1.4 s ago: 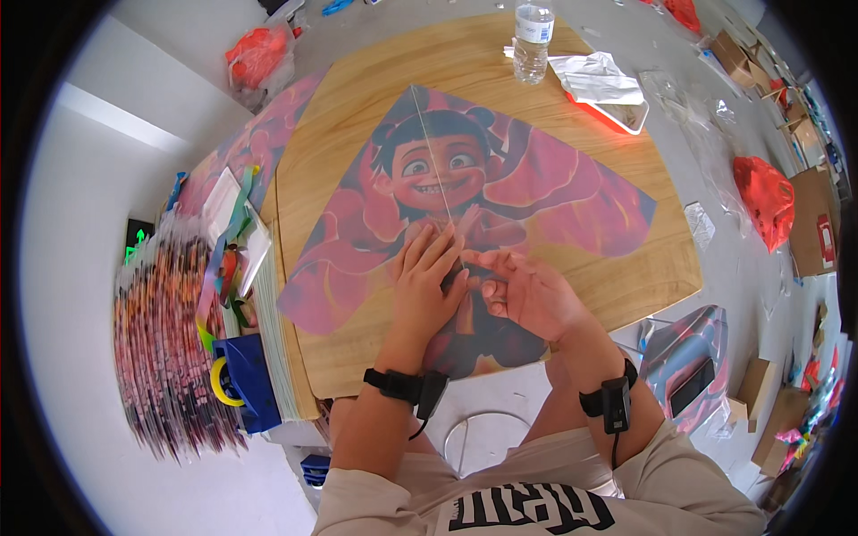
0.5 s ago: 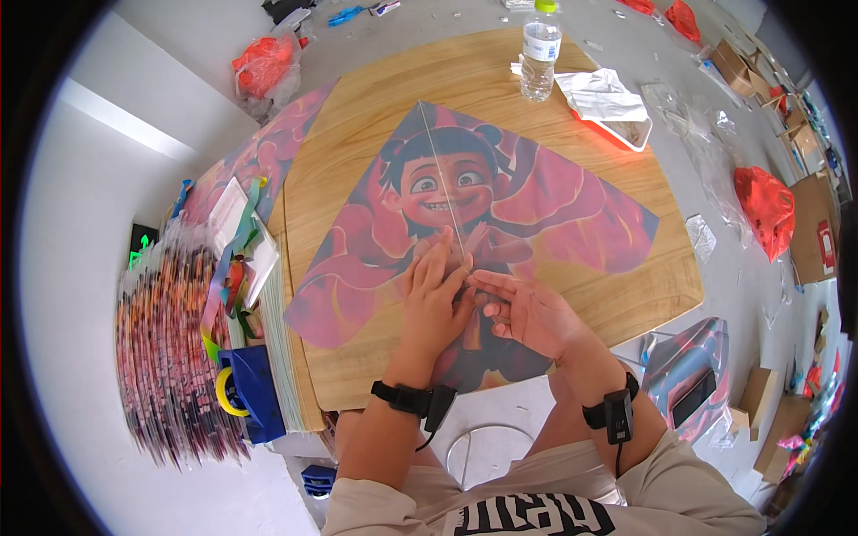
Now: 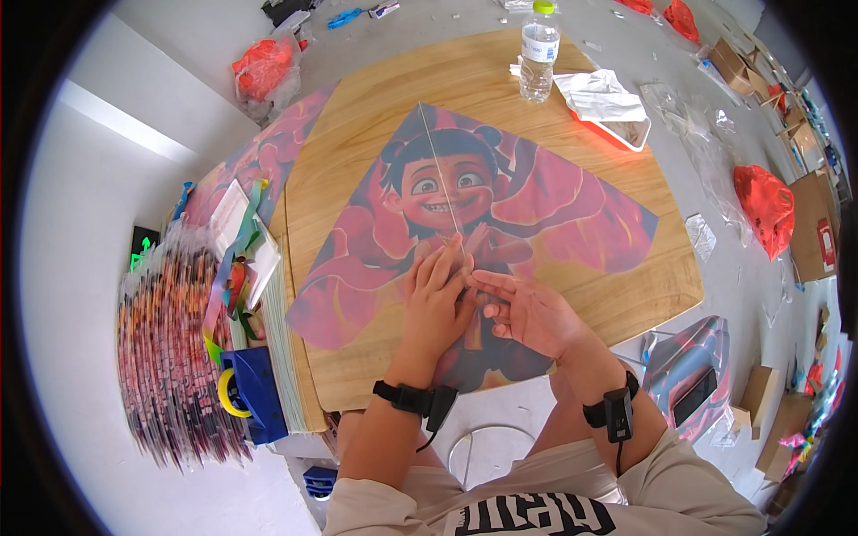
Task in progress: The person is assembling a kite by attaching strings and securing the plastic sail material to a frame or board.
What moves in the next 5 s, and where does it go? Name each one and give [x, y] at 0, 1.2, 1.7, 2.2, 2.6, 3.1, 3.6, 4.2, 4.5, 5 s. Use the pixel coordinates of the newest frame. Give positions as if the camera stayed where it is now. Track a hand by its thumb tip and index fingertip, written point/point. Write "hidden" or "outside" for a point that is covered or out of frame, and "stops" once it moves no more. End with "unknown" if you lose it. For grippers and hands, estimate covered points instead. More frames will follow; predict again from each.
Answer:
left hand: [470, 293]/[471, 261] [471, 292]/[471, 259] [471, 291]/[472, 259] [471, 291]/[472, 262] [470, 291]/[470, 263] [463, 293]/[470, 269] [448, 271]/[462, 245] [463, 251]/[460, 242] [463, 253]/[459, 241] [464, 271]/[456, 242]

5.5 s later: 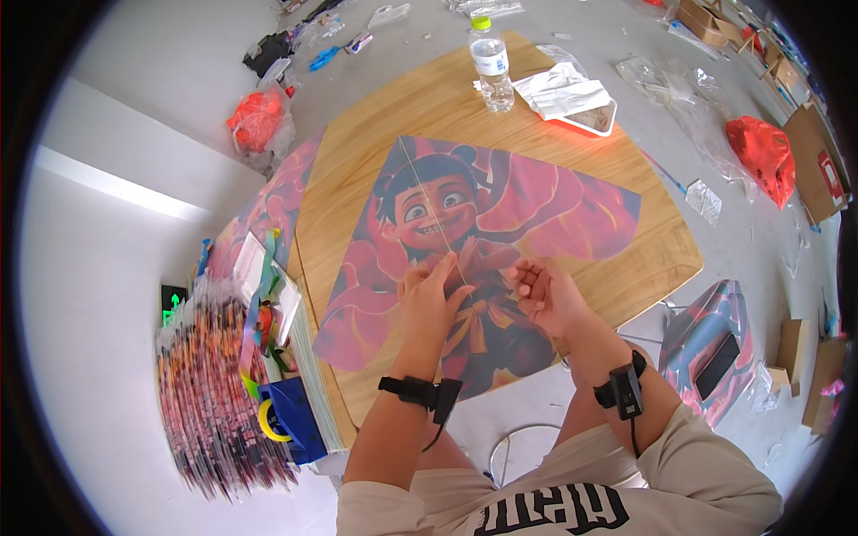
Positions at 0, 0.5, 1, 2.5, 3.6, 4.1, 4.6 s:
left hand: [470, 290]/[453, 257] [488, 327]/[470, 281] [488, 343]/[486, 304] [471, 330]/[468, 309] [300, 453]/[295, 446] [289, 436]/[282, 428] [451, 421]/[451, 399]
right hand: [532, 258]/[520, 266] [533, 253]/[524, 258] [535, 244]/[528, 236] [438, 237]/[440, 197] [578, 373]/[564, 368] [588, 373]/[584, 364] [570, 375]/[568, 366]

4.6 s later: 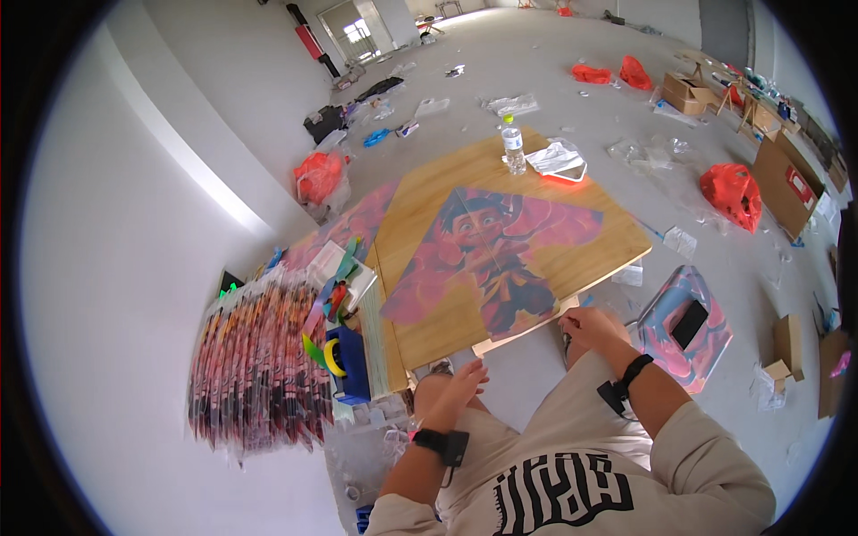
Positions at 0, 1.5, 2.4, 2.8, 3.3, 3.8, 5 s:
printed cartoon kite sail with spine stick: [489, 255] [485, 247] [539, 325] [592, 339] [517, 350] [529, 316] [527, 406]
left hand: [480, 367]/[479, 360] [426, 232]/[441, 240] [439, 390]/[452, 387] [430, 301]/[439, 286] [303, 331]/[303, 331] [470, 383]/[459, 365] [430, 365]/[436, 376]
right hand: [567, 323]/[565, 321] [566, 315]/[556, 320] [582, 286]/[547, 292] [646, 259]/[611, 270] [651, 250]/[635, 241] [461, 408]/[438, 343] [473, 390]/[475, 379]

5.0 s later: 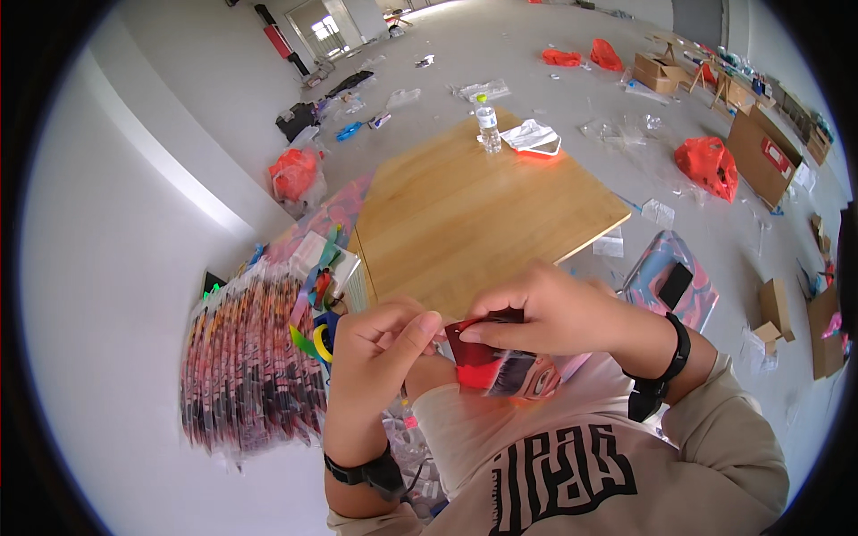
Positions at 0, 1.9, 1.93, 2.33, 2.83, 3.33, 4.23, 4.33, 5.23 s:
printed cartoon kite sail with spine stick: [526, 368] [529, 377] [529, 377] [532, 376] [532, 376] [542, 372] [566, 277] [545, 270] [473, 318]
left hand: [429, 317]/[435, 331] [437, 329]/[425, 330] [437, 330]/[426, 330] [447, 329]/[436, 330] [444, 322]/[428, 330] [445, 313]/[431, 323] [459, 299]/[453, 272] [434, 289]/[443, 268] [300, 240]/[314, 223]
right hand: [474, 341]/[475, 331] [469, 344]/[463, 333] [468, 344]/[463, 333] [470, 343]/[469, 333] [469, 345]/[473, 336] [473, 335]/[475, 325] [481, 283]/[444, 276] [486, 306]/[450, 300] [556, 304]/[530, 312]

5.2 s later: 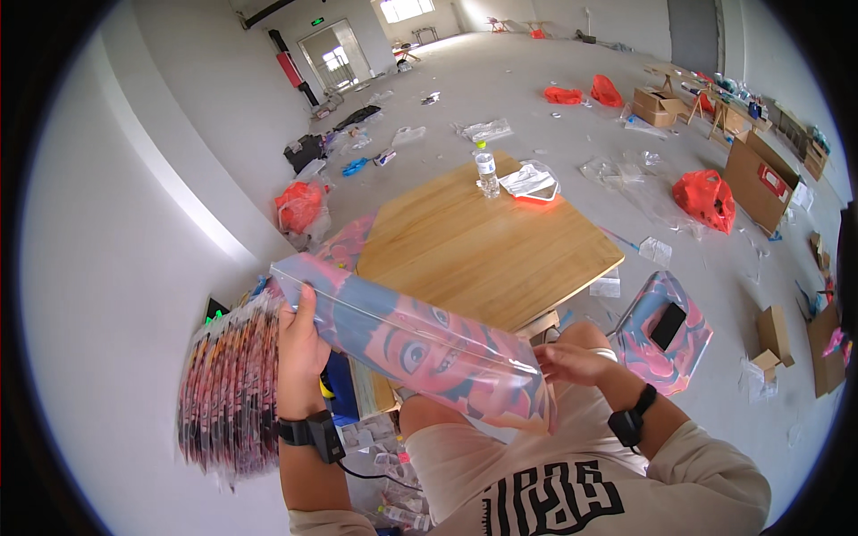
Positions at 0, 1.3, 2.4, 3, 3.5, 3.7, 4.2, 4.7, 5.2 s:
printed cartoon kite sail with spine stick: [463, 364] [452, 348] [458, 315] [474, 314] [482, 297] [479, 299] [480, 301] [479, 297] [479, 304]
left hand: [303, 286]/[316, 270] [415, 235]/[406, 229] [487, 349]/[472, 323] [490, 342]/[474, 317] [484, 333]/[467, 302] [443, 354]/[435, 317] [396, 370]/[380, 350] [494, 337]/[489, 313] [428, 350]/[398, 345]
right hand: [545, 351]/[522, 357] [531, 318]/[516, 319] [510, 336]/[508, 311] [586, 298]/[594, 271] [513, 340]/[499, 319] stops

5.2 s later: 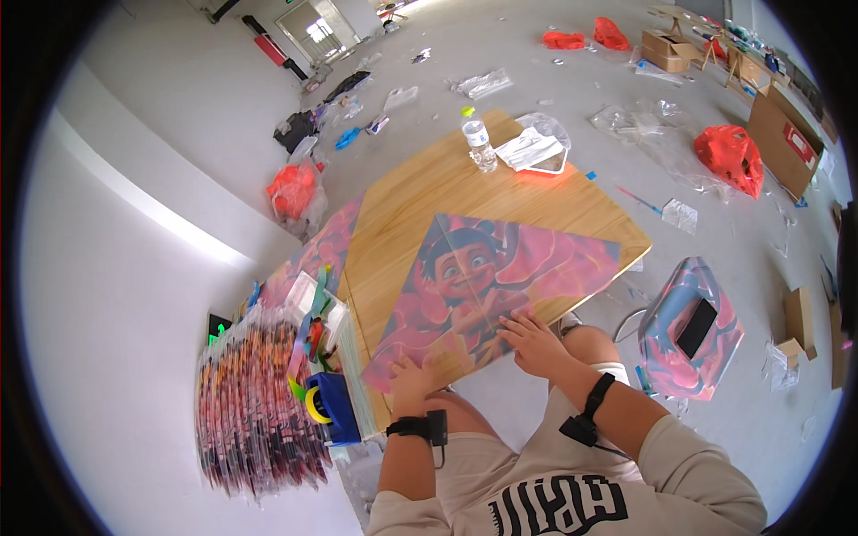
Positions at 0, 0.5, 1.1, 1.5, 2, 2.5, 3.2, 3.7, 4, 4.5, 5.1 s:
printed cartoon kite sail with spine stick: [481, 301] [478, 300] [477, 289] [475, 280] [474, 277] [479, 273] [464, 293] stops
left hand: [428, 358]/[397, 353] [501, 344]/[487, 316] [494, 321]/[481, 294] [490, 309]/[478, 283] [498, 312]/[480, 288] [517, 329]/[499, 302] [483, 380]/[485, 359] [392, 438]/[393, 438] [386, 429]/[379, 430] [370, 431]/[374, 436] [389, 479]/[392, 487]
right hand: [518, 352]/[502, 332] [527, 336]/[519, 332] [545, 327]/[538, 327] [550, 327]/[540, 330] [540, 326]/[531, 328] [586, 338]/[577, 347] [570, 361]/[565, 362] [563, 364]/[558, 365] [554, 372]/[550, 374] [559, 371]/[556, 373] [553, 377]/[548, 376]

